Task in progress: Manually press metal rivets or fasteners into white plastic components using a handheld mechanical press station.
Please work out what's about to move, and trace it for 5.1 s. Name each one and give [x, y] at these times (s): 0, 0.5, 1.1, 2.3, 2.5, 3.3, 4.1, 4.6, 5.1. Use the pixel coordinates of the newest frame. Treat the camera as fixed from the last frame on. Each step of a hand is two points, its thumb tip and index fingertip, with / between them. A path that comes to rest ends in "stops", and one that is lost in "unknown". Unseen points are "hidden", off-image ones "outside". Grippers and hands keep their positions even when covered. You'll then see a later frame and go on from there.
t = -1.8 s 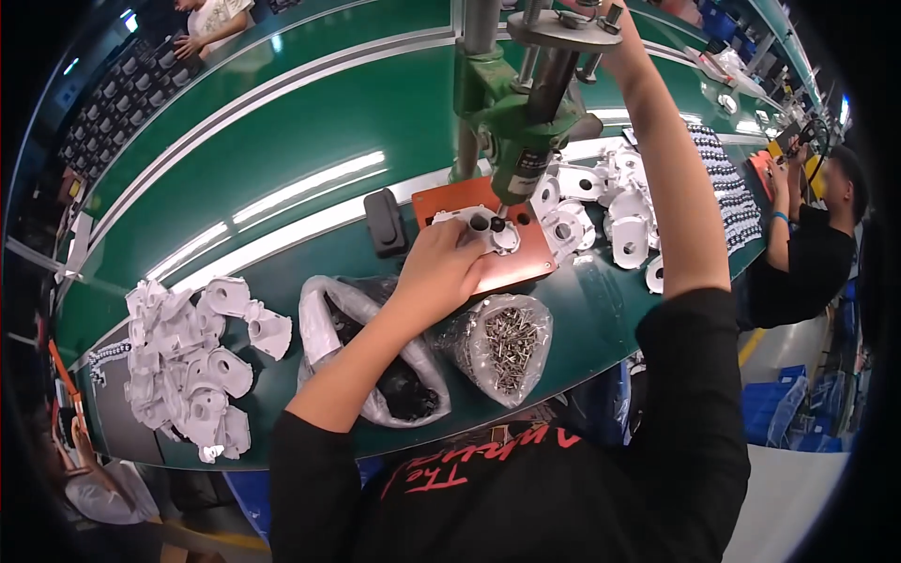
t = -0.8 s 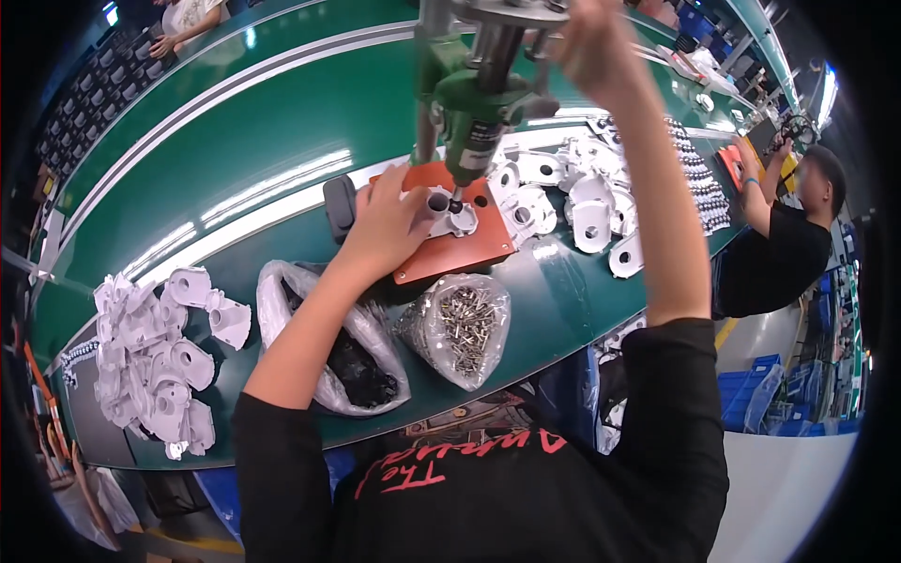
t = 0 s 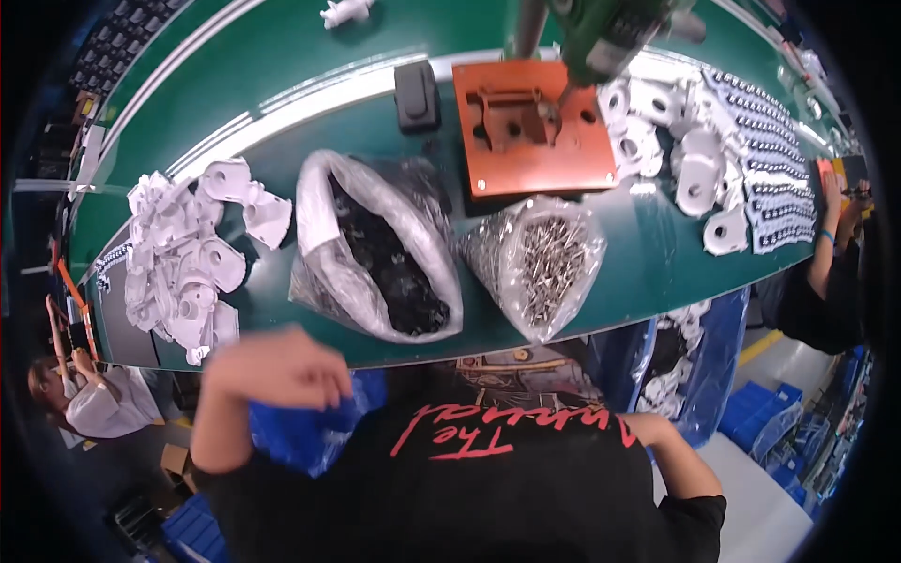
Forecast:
white plastic housing half with collar: [266, 218] [266, 218] [266, 218] [266, 218] [266, 218] [264, 231] [508, 147] [522, 220] [532, 199]
white plastic housing cover: [697, 176] [697, 176] [697, 176] [697, 176] [697, 176] [695, 169] [726, 177] [558, 218] [540, 201]
left hand: [324, 392]/[339, 386] [369, 481]/[376, 465] [385, 459]/[387, 435] [406, 407]/[406, 401] [398, 416]/[404, 413] [250, 213]/[234, 216] [459, 108]/[511, 88] [519, 164]/[545, 176] [508, 143]/[531, 150]
right hand: [602, 462]/[588, 449] [597, 460]/[577, 438] [592, 452]/[575, 434] [603, 378]/[608, 379] [594, 391]/[598, 392] [688, 192]/[716, 167] [736, 191]/[741, 159] [584, 190]/[551, 162] [543, 180]/[558, 119]

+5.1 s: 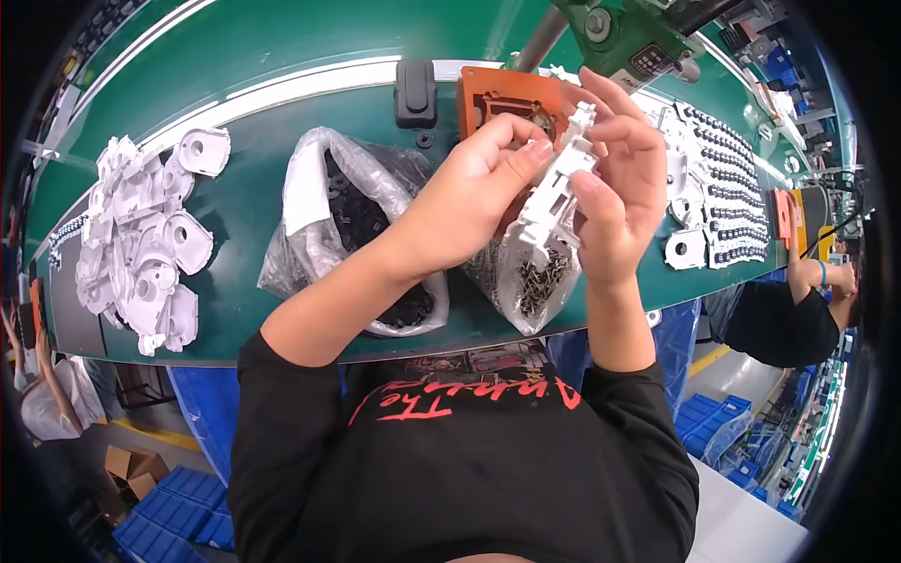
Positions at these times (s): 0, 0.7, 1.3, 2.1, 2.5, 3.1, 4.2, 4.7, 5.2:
white plastic housing half with collar: [549, 190] [554, 202] [574, 184] [544, 119] [528, 126] [528, 126] [528, 126] [536, 123] [534, 120]
white plastic housing cover: [566, 189] [569, 203] [580, 200] [551, 129] [528, 141] [528, 141] [528, 141] [543, 141] [545, 140]
metal rivet: hidden hidden hidden hidden hidden hidden [588, 214] [566, 121] [557, 120]
left hand: [539, 137]/[549, 149] [549, 158]/[553, 153] [556, 220]/[543, 194] [518, 141]/[520, 134] [487, 172]/[477, 156] [386, 304]/[382, 294] [543, 114]/[539, 106] [524, 184]/[518, 136] [524, 187]/[526, 140]
right hand: [575, 170]/[593, 123] [558, 169]/[597, 102] [592, 211]/[630, 117] [540, 253]/[540, 228] [534, 260]/[535, 244] [542, 261]/[544, 248] [587, 220]/[588, 205] [577, 123]/[572, 117] [555, 119]/[556, 113]

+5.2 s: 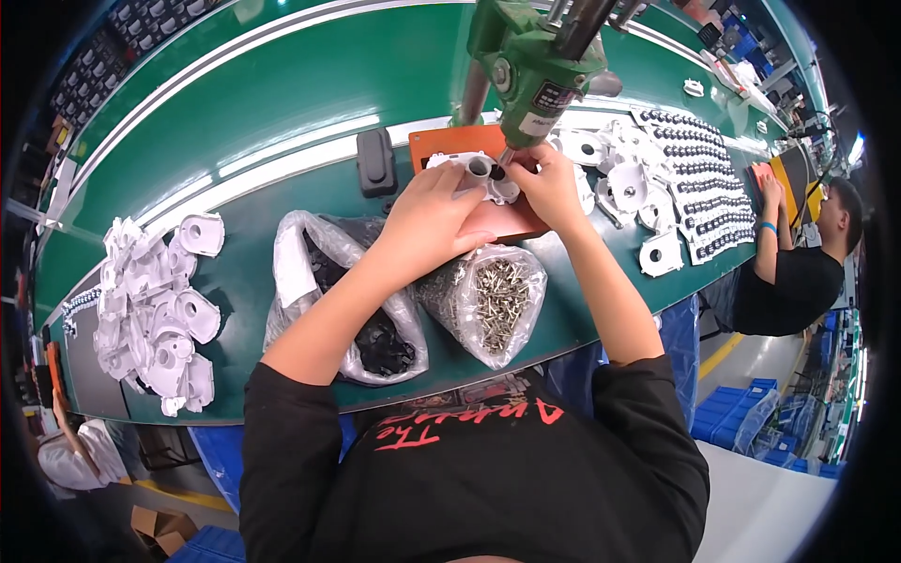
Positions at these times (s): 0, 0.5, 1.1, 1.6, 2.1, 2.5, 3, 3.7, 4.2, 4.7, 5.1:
metal press lever: hidden hidden hidden hidden [675, 142] [654, 143] [607, 43] hidden hidden [601, 38] [601, 38]
white plastic housing half with collar: [476, 175] [471, 174] [470, 171] [477, 173] [492, 164] [476, 174] [516, 179] [419, 38] stops
white plastic housing cover: [490, 190] [486, 189] [487, 186] [494, 188] [508, 179] [486, 188] [527, 193] [378, 49] stops
white plastic housing half with collar: [201, 234] [201, 234] [201, 234] [201, 234] [201, 234] [201, 234] [201, 234] [201, 234] [217, 229] [253, 203] [417, 252]
white plastic housing cover: [660, 253] [660, 253] [660, 253] [660, 253] [660, 253] [660, 253] [663, 249] [666, 243] [664, 234] [585, 238] [453, 234]
left hand: [482, 235]/[478, 192] [483, 232]/[480, 193] [483, 226]/[482, 191] [487, 224]/[485, 195] [481, 224]/[481, 195] [483, 211]/[473, 171] [481, 190]/[470, 152] [309, 162]/[282, 134] [211, 215]/[182, 221] [242, 191]/[234, 199] [412, 167]/[444, 182]
right hand: [506, 163]/[507, 156] [516, 185]/[507, 171] [606, 136]/[592, 118] outside [777, 272]/[776, 246] [769, 296]/[742, 265] outside [657, 258]/[689, 237] [668, 242]/[679, 224] [566, 229]/[576, 183] [478, 225]/[428, 213]

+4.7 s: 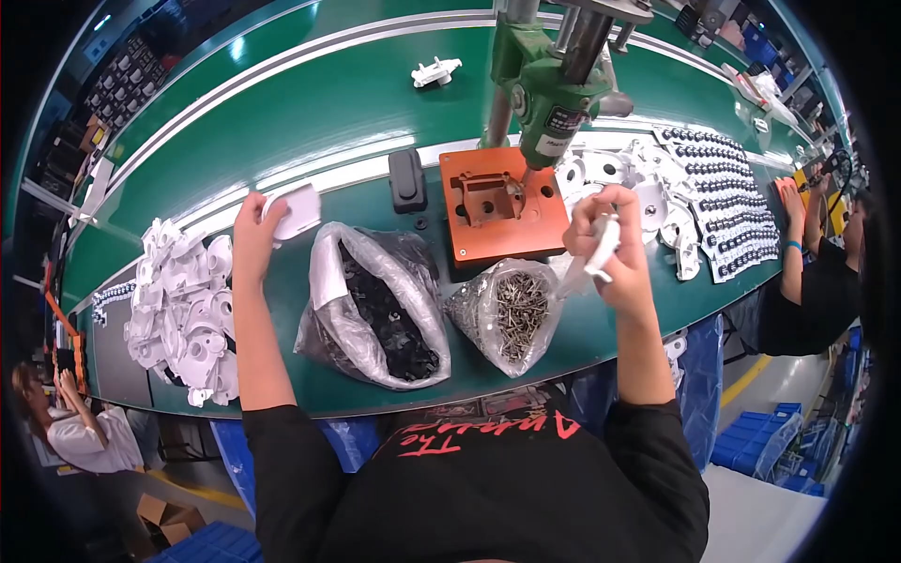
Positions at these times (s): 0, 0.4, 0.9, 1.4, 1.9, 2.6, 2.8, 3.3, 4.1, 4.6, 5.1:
white plastic housing half with collar: [293, 213] [439, 260] [475, 253] [491, 253] [579, 254] [503, 190] [505, 191] [498, 197] stops
white plastic housing cover: [598, 251] [474, 242] [498, 251] [515, 256] [573, 261] [515, 199] [517, 204] [502, 211] stops
small black plastic disc: hidden hidden hidden hidden hidden hidden hidden hidden [462, 191] [525, 186] [521, 188]
metal rivet: hidden hidden hidden hidden hidden hidden hidden hidden [544, 280] [564, 189] [533, 180]
left hand: [283, 201]/[274, 208] [439, 184]/[469, 198] [463, 202]/[482, 206] [474, 205]/[495, 208] [549, 305]/[528, 282] [484, 213]/[491, 206] [485, 215]/[492, 205] [388, 335]/[387, 324] [460, 181]/[452, 172] [523, 173]/[513, 166] [496, 178]/[488, 160]
right hand: [584, 245]/[593, 200] [499, 238]/[452, 225] [509, 239]/[473, 187] [529, 247]/[510, 186] [595, 275]/[566, 207] [600, 288]/[595, 274] [538, 311]/[533, 296] [530, 303]/[531, 295] [548, 278]/[544, 270] [567, 193]/[563, 188] [531, 181]/[530, 176]

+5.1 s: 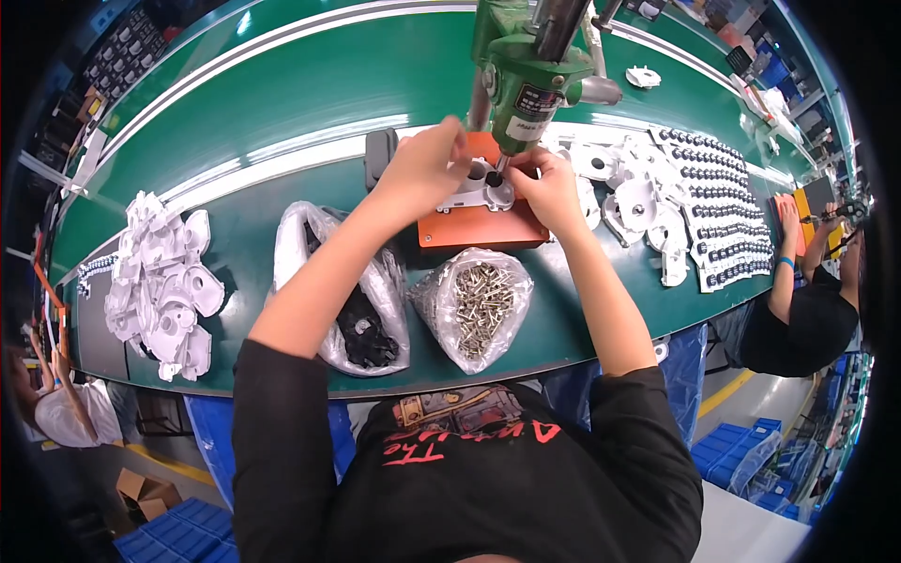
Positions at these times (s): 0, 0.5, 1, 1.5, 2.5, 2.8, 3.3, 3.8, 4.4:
metal press lever: [595, 46] [595, 46] [598, 40] [631, 150] [590, 44] stops
white plastic housing half with collar: [474, 184] [467, 181] [461, 178] [472, 164] [343, 103] [335, 54] stops
white plastic housing cover: [479, 198] [482, 196] [481, 194] [491, 178] [350, 107] [335, 61] stops
white plastic housing half with collar: [203, 290] [203, 290] [203, 290] [203, 290] [203, 290] [203, 290] [203, 290] [195, 294] [225, 277]
white plastic housing cover: [567, 205] [567, 205] [567, 205] [567, 205] [567, 205] [571, 207] [567, 207] [619, 200] [599, 258]
left hand: [467, 164]/[461, 144] [475, 229]/[470, 198] [469, 223]/[461, 198] [479, 225]/[471, 201] [380, 120]/[352, 104] [353, 260]/[346, 240] [351, 295]/[350, 276] [215, 273]/[187, 259] [214, 281]/[206, 255]
right hand: [505, 169]/[505, 163] [513, 190]/[499, 178] [648, 13]/[630, 11] [750, 334]/[767, 310] [609, 150]/[605, 134] [557, 208]/[564, 186] [571, 193]/[578, 179] [624, 190]/[621, 168] [633, 245]/[602, 198]

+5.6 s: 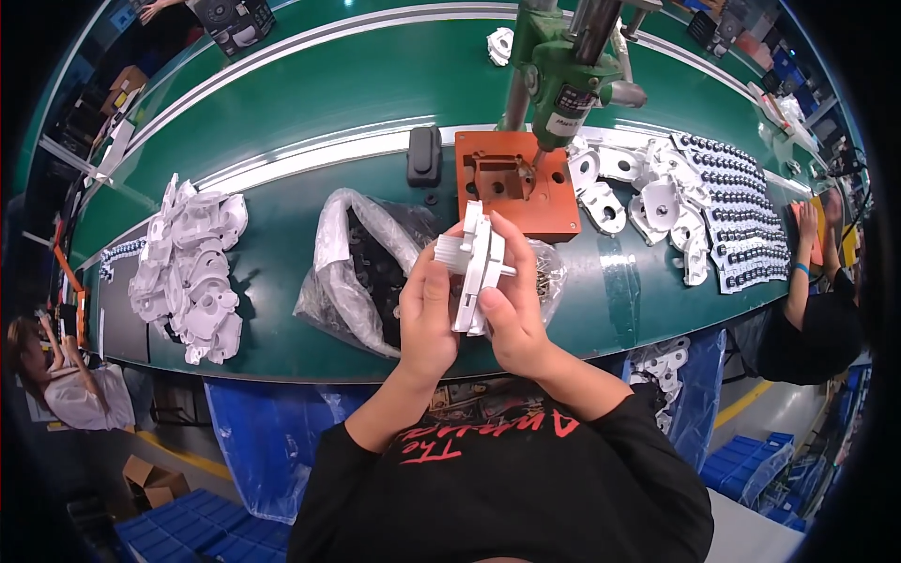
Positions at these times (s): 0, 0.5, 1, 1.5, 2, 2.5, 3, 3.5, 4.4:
white plastic housing half with collar: [463, 262] [463, 265] [465, 263] [491, 225] [491, 183] [512, 174] [503, 177] stops
white plastic housing cover: [487, 270] [483, 270] [482, 267] [505, 232] [501, 189] [522, 188] [506, 192] stops
metal rivet: hidden hidden hidden hidden hidden hidden hidden [535, 266] [596, 229]
left hand: [426, 261]/[459, 227] [432, 260]/[467, 229] [430, 258]/[469, 234] [485, 289]/[458, 240] [465, 213]/[463, 190] [502, 197]/[498, 186] [372, 259]/[369, 246] [379, 270]/[381, 253] [524, 151]/[518, 151]
right hand: [479, 293]/[484, 219] [473, 296]/[496, 210] [465, 296]/[489, 212] [517, 254]/[533, 166] [528, 289]/[531, 251] [509, 294]/[503, 275] [518, 283]/[517, 273] [547, 270]/[542, 259] [600, 231]/[599, 221]

